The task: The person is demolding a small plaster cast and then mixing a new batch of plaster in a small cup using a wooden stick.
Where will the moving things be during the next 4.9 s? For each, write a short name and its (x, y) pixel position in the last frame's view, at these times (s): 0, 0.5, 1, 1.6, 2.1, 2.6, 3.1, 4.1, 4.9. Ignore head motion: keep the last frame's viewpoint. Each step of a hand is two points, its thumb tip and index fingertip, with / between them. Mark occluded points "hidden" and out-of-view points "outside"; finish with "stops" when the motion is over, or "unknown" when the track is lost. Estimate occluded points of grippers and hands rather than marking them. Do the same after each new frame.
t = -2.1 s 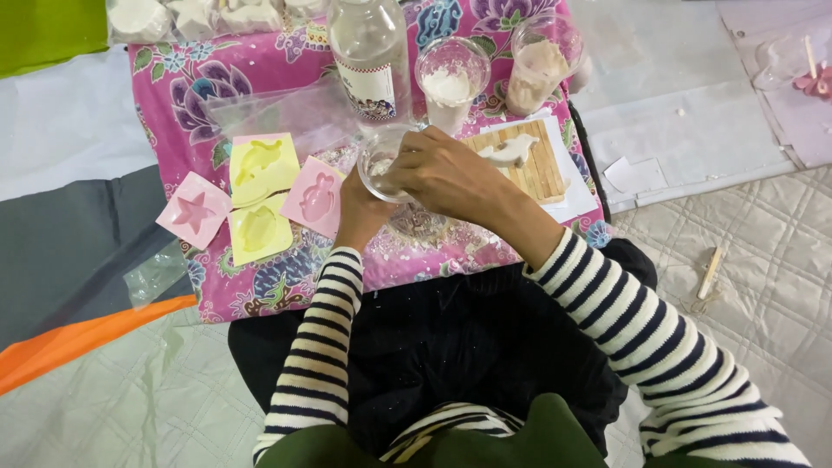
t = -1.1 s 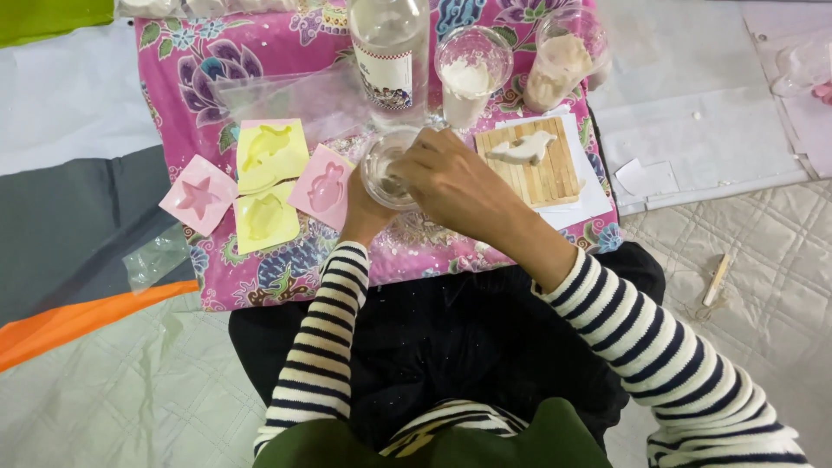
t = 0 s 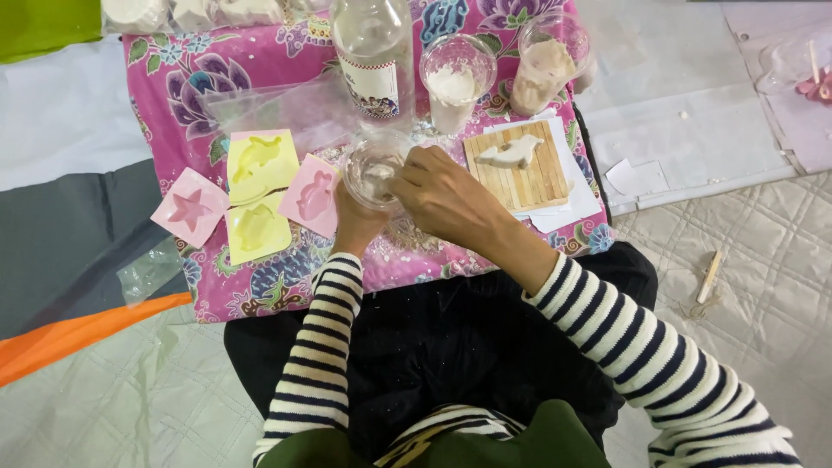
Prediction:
clear plastic mixing cup: (378, 173) (386, 177) (396, 178) (402, 189) (399, 199) (398, 184) (404, 194) (405, 206) (398, 202)
wooden stirring stick: (383, 178) (389, 183) (401, 186) (407, 191) (397, 216) (397, 204) (393, 214) (399, 221) (401, 219)
left hand: (403, 183)/(385, 165) (411, 183)/(392, 170) (419, 184)/(388, 156) (416, 192)/(391, 160) (419, 193)/(394, 166) (424, 194)/(394, 166) (419, 199)/(395, 162) (426, 208)/(396, 166) (425, 207)/(394, 162)
right hand: (396, 182)/(402, 190) (402, 186)/(403, 193) (423, 189)/(420, 191) (419, 172)/(412, 169) (422, 187)/(415, 191) (422, 203)/(413, 205) (427, 203)/(413, 202) (427, 197)/(419, 199) (413, 193)/(408, 197)

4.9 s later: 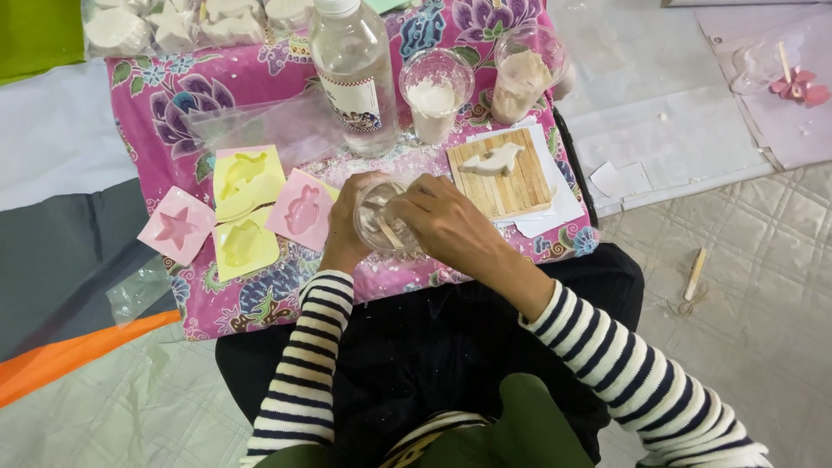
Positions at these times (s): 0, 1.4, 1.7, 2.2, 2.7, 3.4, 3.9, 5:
clear plastic mixing cup: (386, 216) (379, 200) (392, 217) (397, 218) (390, 216) (379, 218) (367, 214) (378, 223)
wooden stirring stick: (389, 233) (386, 221) (398, 234) (391, 236) (380, 229) (376, 232) (375, 214) (383, 239)
left hand: (413, 219)/(382, 177) (412, 207)/(375, 182) (409, 215)/(382, 184) (410, 219)/(386, 186) (408, 217)/(380, 183) (402, 224)/(379, 189) (393, 214)/(371, 185) (403, 221)/(377, 185)
right hand: (400, 208)/(394, 212) (401, 213)/(405, 220) (392, 210)/(397, 213) (411, 200)/(407, 198) (417, 200)/(411, 202) (402, 210)/(403, 210) (395, 213)/(396, 211) (385, 209)/(384, 209)

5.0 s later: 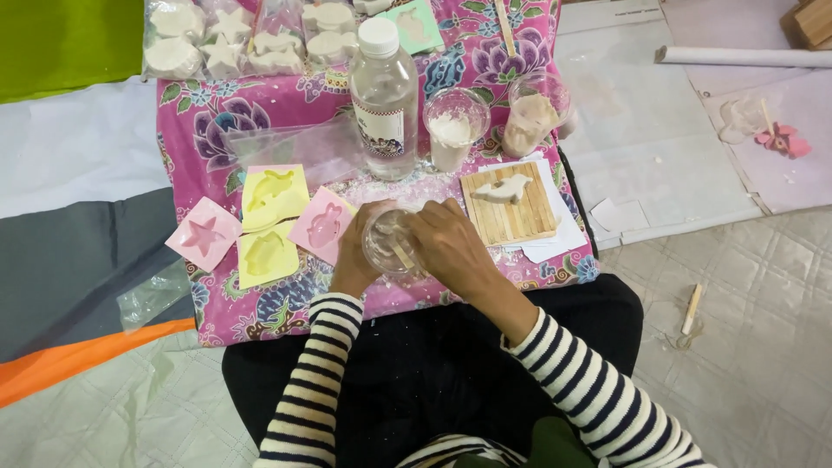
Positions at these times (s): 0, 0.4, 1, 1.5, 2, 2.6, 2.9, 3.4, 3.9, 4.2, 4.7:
clear plastic mixing cup: (394, 242) (390, 243) (393, 245) (388, 244) (387, 239) (395, 231) (401, 228) (408, 226) (394, 215) (381, 225) (381, 225)
wooden stirring stick: (402, 255) (400, 256) (408, 256) (392, 244) (399, 248) (405, 246) (412, 244) (413, 238) (398, 209) (361, 201) (362, 200)
left hand: (418, 241)/(395, 206) (416, 241)/(395, 204) (415, 238)/(394, 208) (415, 242)/(391, 209) (412, 236)/(393, 206) (417, 237)/(391, 214) (413, 234)/(390, 207) (414, 240)/(389, 205) (420, 250)/(380, 202) (368, 223)/(351, 180) (377, 208)/(366, 192)
right hand: (405, 227)/(404, 227) (401, 230)/(404, 229) (404, 221)/(403, 229) (400, 231)/(406, 240) (400, 231)/(404, 234) (443, 217)/(433, 216) (453, 237)/(446, 238) (448, 225)/(436, 233) (417, 186)/(415, 197) (387, 190)/(379, 191) (379, 195)/(365, 182)

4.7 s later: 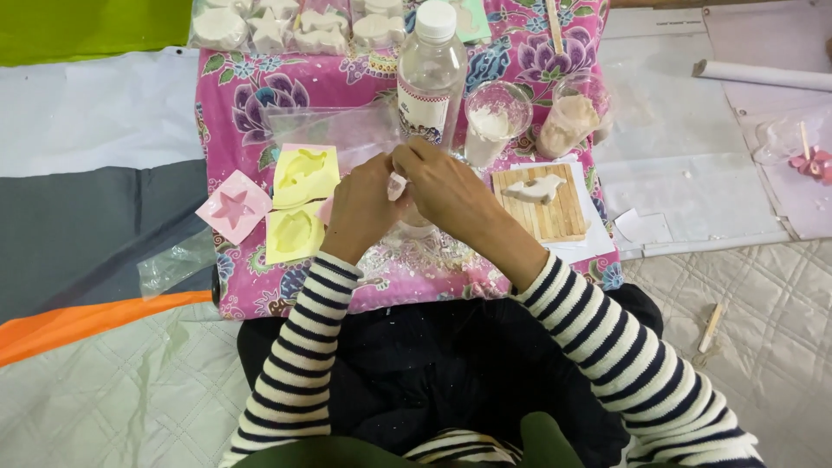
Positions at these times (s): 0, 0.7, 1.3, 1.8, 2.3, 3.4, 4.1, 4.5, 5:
clear plastic mixing cup: (416, 214) (433, 221) (427, 219) (420, 196) (416, 195) (417, 182) (410, 184) (414, 190) (407, 185)
wooden stirring stick: (397, 186) (441, 221) (430, 212) (418, 188) (414, 181) (414, 168) (404, 167) (408, 171) (402, 174)
left hand: (409, 195)/(399, 179) (408, 211)/(414, 194) (408, 213)/(421, 196) (400, 182)/(417, 164) (393, 179)/(414, 159) (394, 170)/(410, 156) (388, 175)/(408, 156) (393, 180)/(410, 160) (384, 176)/(404, 158)
right hand: (415, 182)/(403, 168) (459, 238)/(458, 235) (459, 222)/(456, 229) (430, 197)/(432, 200) (422, 184)/(430, 193) (425, 173)/(435, 184) (414, 174)/(423, 186) (421, 171)/(428, 179) (414, 186)/(426, 200)

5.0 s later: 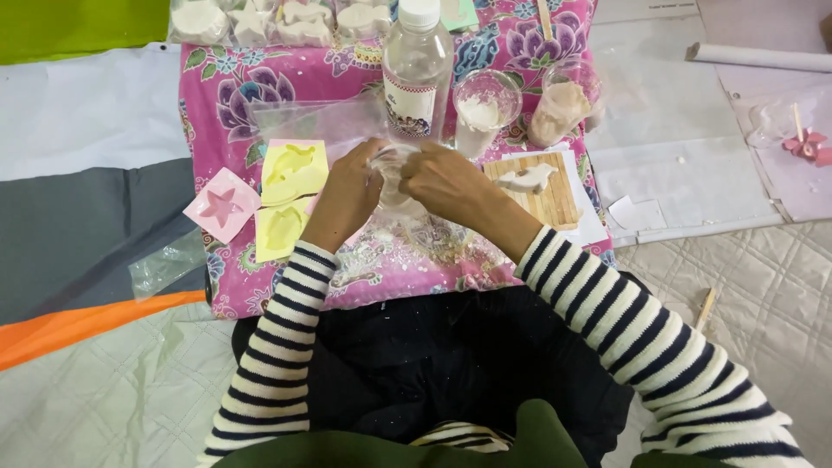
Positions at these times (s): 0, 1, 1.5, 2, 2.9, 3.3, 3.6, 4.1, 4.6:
clear plastic mixing cup: (397, 178) (407, 190) (403, 188) (399, 192) (393, 176) (393, 178) (392, 184) (384, 191) (383, 192)
wooden stirring stick: (393, 166) (399, 174) (407, 177) (401, 175) (389, 172) (389, 162) (379, 166) (370, 178) (372, 190)
left hand: (373, 170)/(393, 150) (387, 180)/(406, 154) (380, 180)/(399, 155) (392, 190)/(399, 160) (374, 177)/(384, 148) (376, 178)/(385, 147) (383, 179)/(368, 153) (381, 207)/(366, 193) (374, 206)/(374, 183)
right hand: (405, 179)/(418, 193) (413, 173)/(415, 181) (415, 188)/(430, 201) (410, 183)/(413, 193) (410, 167)/(413, 178) (413, 163)/(411, 170) (408, 159)/(405, 165) (384, 172)/(382, 173) (394, 207)/(386, 195)

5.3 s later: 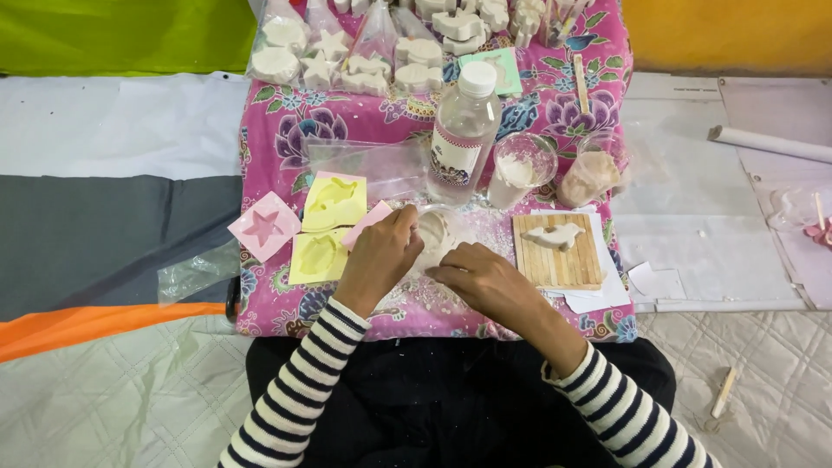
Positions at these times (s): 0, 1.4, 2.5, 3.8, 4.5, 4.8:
clear plastic mixing cup: (430, 234) (425, 219) (414, 205) (421, 207) (423, 214) (425, 220)
wooden stirring stick: hidden (425, 223) (407, 189) (422, 204) stops
left hand: (414, 232)/(410, 231) (406, 216)/(405, 198) (397, 188)/(391, 176) (442, 244)/(406, 216) (436, 251)/(413, 218) (432, 249)/(413, 222)
right hand: (442, 275)/(441, 281) (435, 230)/(437, 236) (415, 183)/(424, 194) (425, 202)/(426, 201) (430, 202)/(431, 200) (433, 201)/(436, 199)

